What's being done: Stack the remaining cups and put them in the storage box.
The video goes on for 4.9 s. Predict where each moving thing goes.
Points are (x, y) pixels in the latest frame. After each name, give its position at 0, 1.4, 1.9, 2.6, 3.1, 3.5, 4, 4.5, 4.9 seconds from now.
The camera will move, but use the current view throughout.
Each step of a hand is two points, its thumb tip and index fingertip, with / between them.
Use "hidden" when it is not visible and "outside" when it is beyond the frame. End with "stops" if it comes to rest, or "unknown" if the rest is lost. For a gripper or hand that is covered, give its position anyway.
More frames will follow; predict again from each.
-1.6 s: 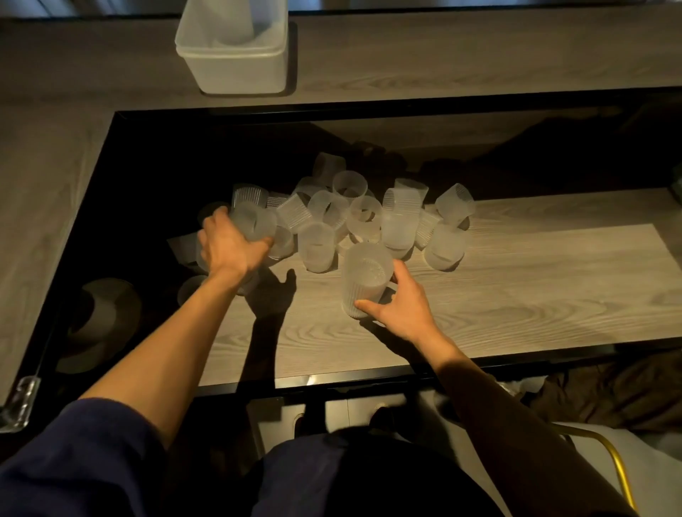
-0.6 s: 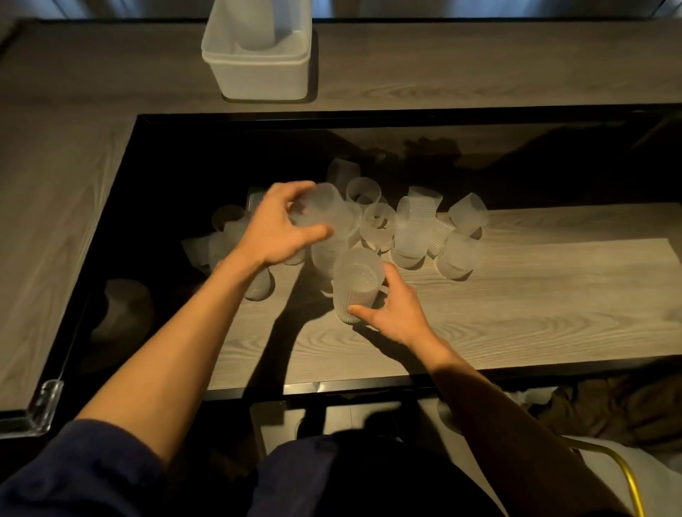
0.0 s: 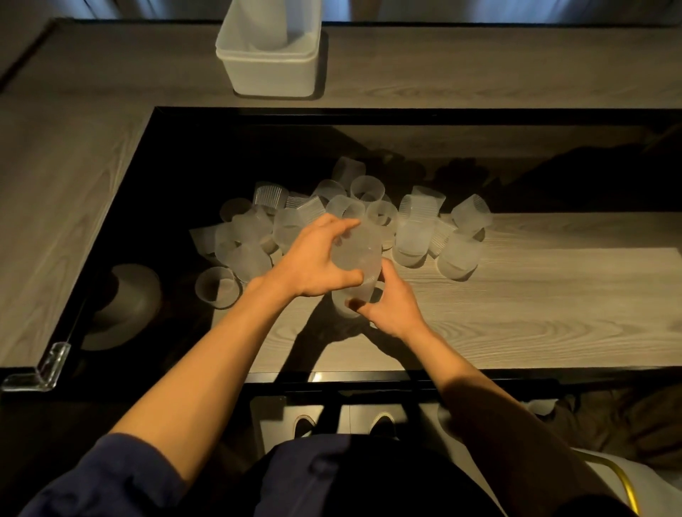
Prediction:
stack of translucent plastic cups: (354, 290) (374, 263) (375, 263) (368, 283) (371, 285) (370, 282) (388, 277) stops
translucent plastic cup: hidden (333, 245) (338, 240) (376, 249) (381, 250) (375, 256) hidden hidden hidden
left hand: (363, 273)/(357, 217) (342, 232)/(309, 235) (340, 220)/(327, 231) (363, 271)/(372, 228) (372, 268)/(372, 230) (377, 288)/(375, 229) (338, 257)/(320, 245) (345, 263)/(323, 245) (331, 244)/(326, 253)
right hand: (345, 302)/(366, 260) (362, 284)/(388, 247) (362, 287)/(387, 246) (359, 298)/(384, 256) (362, 297)/(387, 259) (359, 297)/(385, 257) (369, 300)/(400, 261) stops

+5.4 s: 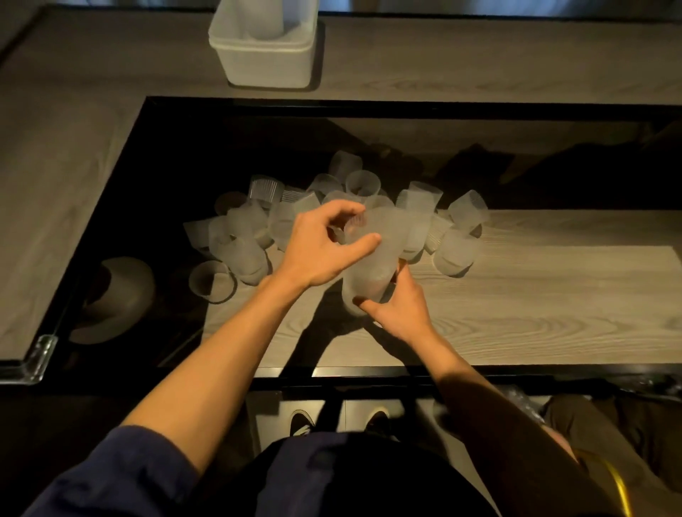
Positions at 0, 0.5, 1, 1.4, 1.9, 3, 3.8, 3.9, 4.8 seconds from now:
stack of translucent plastic cups: (367, 284) (367, 287) (343, 280) (330, 280) (320, 277) (321, 288) (315, 272) stops
translucent plastic cup: (376, 235) (380, 249) hidden hidden hidden hidden hidden hidden hidden
translucent plastic cup: (221, 237) (221, 237) (221, 237) (220, 236) (225, 233) (321, 253) hidden hidden hidden
translucent plastic cup: (245, 258) (245, 258) (245, 258) (245, 258) (245, 258) (245, 258) (243, 255) (243, 255) (238, 227)
left hand: (375, 235)/(364, 209) (380, 258)/(366, 225) (295, 233)/(277, 222) (247, 250)/(196, 226) (239, 241)/(202, 219) (316, 273)/(313, 222) (254, 260)/(223, 253) (254, 258)/(224, 251) (248, 225)/(220, 217)
right hand: (354, 300)/(383, 259) (357, 302)/(383, 267) (332, 306)/(355, 263) (319, 308)/(341, 262) (308, 306)/(332, 259) (311, 306)/(332, 260) (304, 301)/(328, 251) stops

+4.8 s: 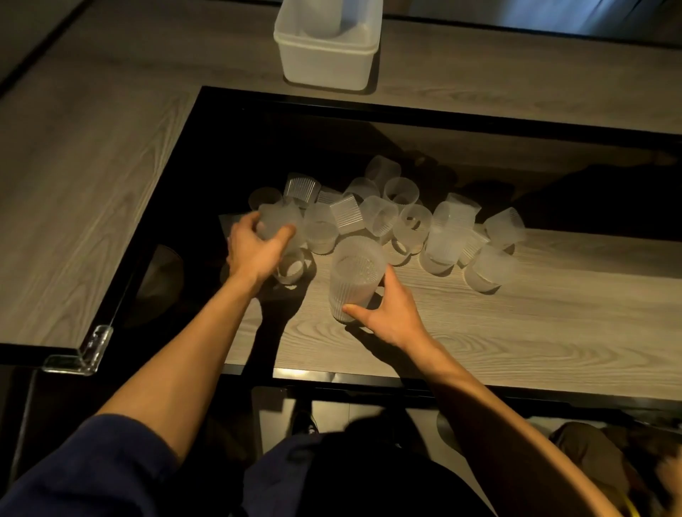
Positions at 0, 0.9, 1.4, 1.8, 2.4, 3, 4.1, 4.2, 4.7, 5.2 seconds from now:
translucent plastic cup: (278, 225) (361, 258) hidden hidden hidden hidden hidden hidden hidden hidden
translucent plastic cup: (290, 267) (290, 267) (290, 267) (292, 266) (330, 216) (369, 244) (366, 256) (367, 257) hidden hidden
left hand: (291, 225)/(261, 214) (362, 281)/(361, 225) (306, 264)/(285, 240) (300, 281)/(282, 253) (317, 207)/(323, 206) (370, 257)/(367, 205) (364, 264)/(369, 217) (366, 269)/(370, 220) (283, 254)/(257, 234) (260, 282)/(227, 260)

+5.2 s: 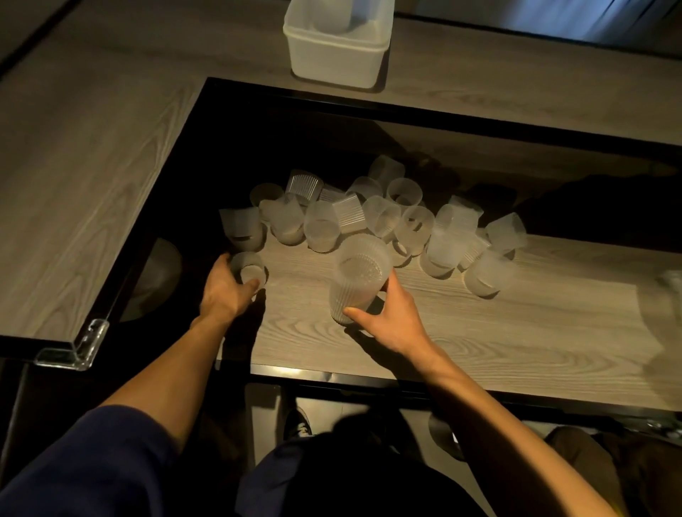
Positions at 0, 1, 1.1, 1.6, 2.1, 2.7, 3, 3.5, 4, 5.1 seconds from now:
stack of translucent plastic cups: (358, 279) (358, 290) (359, 291) (359, 289) (359, 290) (361, 280) (367, 270) (389, 263) stops
translucent plastic cup: (247, 271) (374, 253) (376, 257) (380, 253) (383, 260) hidden hidden hidden hidden hidden
translucent ribbed plastic cup: (350, 213) (350, 213) (350, 213) (350, 213) (350, 213) (350, 213) (350, 213) (352, 208) (348, 205) (384, 173)
left hand: (259, 279)/(227, 255) (375, 266)/(372, 219) (377, 266)/(375, 221) (383, 262)/(381, 207) (389, 272)/(389, 214) (353, 227)/(342, 210) (322, 237)/(308, 236) (355, 229)/(341, 190) (350, 227)/(340, 190) (378, 183)/(368, 164)
right hand: (345, 310)/(370, 264) (346, 313)/(371, 267) (345, 312)/(371, 267) (347, 313)/(371, 267) (346, 314)/(367, 271) (346, 314)/(374, 270) (348, 300)/(380, 259) (371, 291)/(403, 254) stops

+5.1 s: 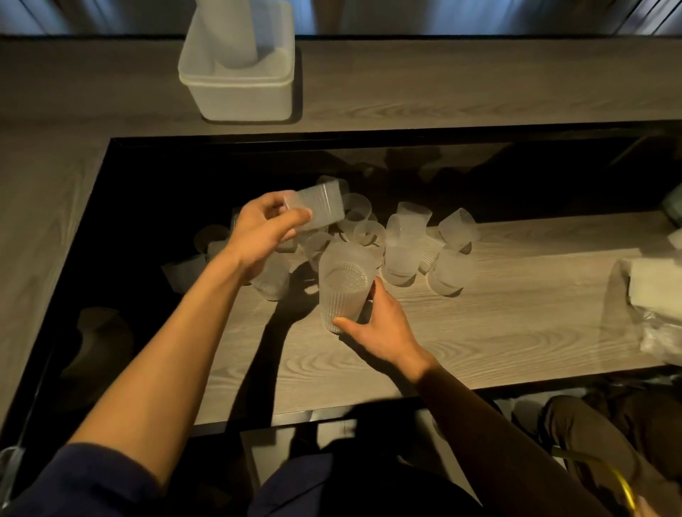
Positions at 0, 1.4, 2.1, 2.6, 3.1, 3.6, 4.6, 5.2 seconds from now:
stack of translucent plastic cups: (345, 287) (340, 309) (339, 306) (339, 299) (337, 294) (336, 296) (337, 306) (334, 298)
translucent ribbed plastic cup: (317, 205) (340, 278) (341, 286) hidden hidden hidden hidden hidden
translucent plastic cup: (271, 277) (271, 277) (271, 277) (271, 277) (273, 273) (298, 237) (347, 272) hidden
left hand: (312, 216)/(300, 196) (338, 297)/(333, 239) (351, 313)/(334, 242) (263, 263)/(256, 262) (283, 274)/(257, 257) (291, 217)/(286, 194) (373, 280)/(358, 223) (305, 258)/(293, 243)
right hand: (333, 320)/(357, 271) (329, 338)/(349, 287) (326, 336)/(347, 287) (326, 335)/(351, 285) (326, 329)/(348, 280) (325, 330)/(348, 280) stops

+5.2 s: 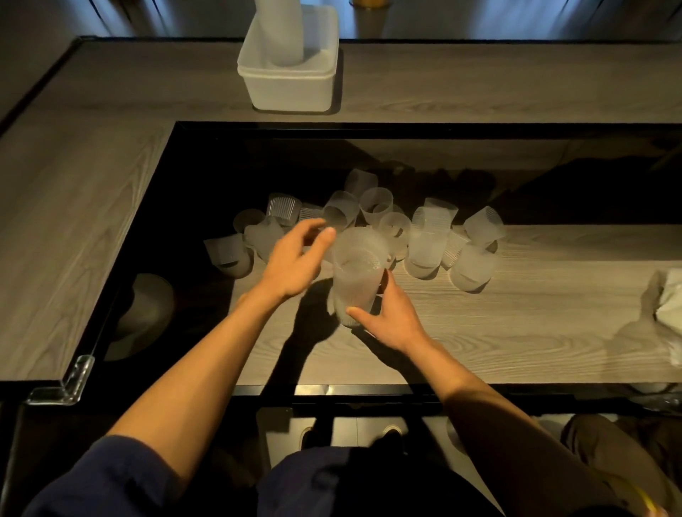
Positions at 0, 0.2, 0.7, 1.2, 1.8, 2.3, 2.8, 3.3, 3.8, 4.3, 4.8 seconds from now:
stack of translucent plastic cups: (358, 277) (359, 275) (360, 274) (360, 275) (361, 277) (357, 286) (360, 286) (361, 273) (366, 252) stops
translucent plastic cup: (303, 262) (303, 262) (302, 258) (300, 260) (300, 241) (367, 228) (364, 254) hidden hidden hidden hidden
translucent plastic cup: (429, 229) (429, 229) (429, 229) (429, 229) (429, 229) (429, 229) (429, 229) (429, 229) (433, 229) (426, 229) (424, 177)
left hand: (334, 233)/(324, 221) (304, 269)/(282, 251) (316, 275)/(286, 263) (309, 272)/(284, 260) (291, 240)/(287, 246) (357, 236)/(353, 200) (360, 273)/(357, 227) (371, 290)/(363, 236) (381, 263)/(362, 217) stops
right hand: (345, 310)/(368, 266) (345, 310)/(370, 266) (347, 308)/(369, 266) (346, 309)/(367, 265) (346, 311)/(370, 268) (347, 311)/(367, 267) (348, 312)/(368, 267) (392, 305)/(390, 264) (428, 232)/(451, 214) (439, 240)/(439, 202) (426, 178)/(439, 149)

